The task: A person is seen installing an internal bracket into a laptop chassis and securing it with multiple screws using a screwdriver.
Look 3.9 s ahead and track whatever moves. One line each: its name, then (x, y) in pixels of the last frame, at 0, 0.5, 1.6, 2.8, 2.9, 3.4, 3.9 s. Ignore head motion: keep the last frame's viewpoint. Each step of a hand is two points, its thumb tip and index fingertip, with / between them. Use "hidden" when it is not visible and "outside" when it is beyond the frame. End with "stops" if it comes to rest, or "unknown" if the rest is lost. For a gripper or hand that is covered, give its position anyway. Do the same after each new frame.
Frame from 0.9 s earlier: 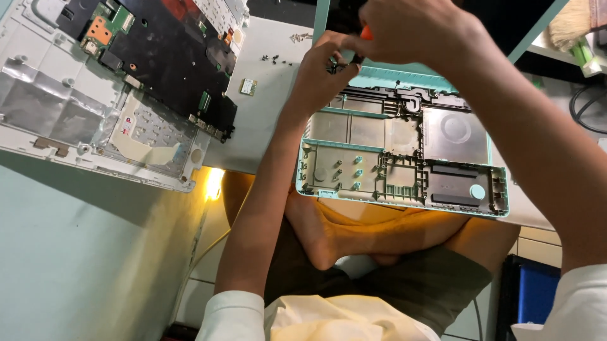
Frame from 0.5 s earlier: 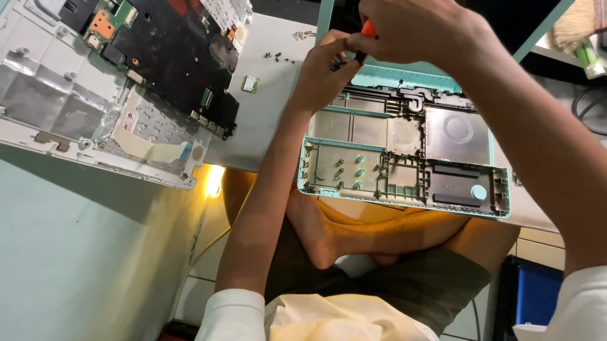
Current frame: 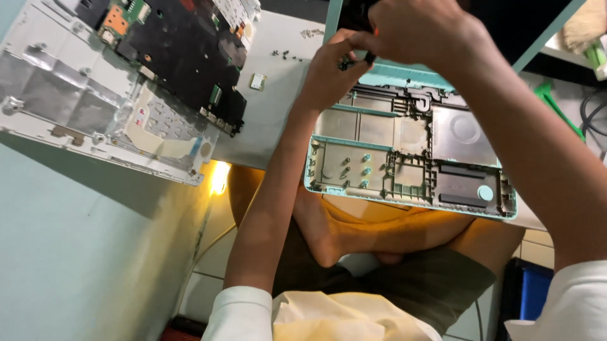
orange and black screwdriver: (371, 52) (364, 55) (367, 48) (508, 66) (498, 70) (491, 72) (491, 73)
left hand: (368, 62)/(374, 51) (337, 59)/(357, 38) (349, 55)/(360, 52) (380, 92)/(381, 78) (388, 99)/(402, 73) (392, 110)/(411, 75) (388, 111)/(398, 87)
right hand: (355, 38)/(395, 35) (374, 55)/(379, 56) (364, 67)/(368, 53) (501, 75)/(506, 60) (491, 76)/(493, 65) (485, 77)/(488, 67) (483, 78)/(488, 68)

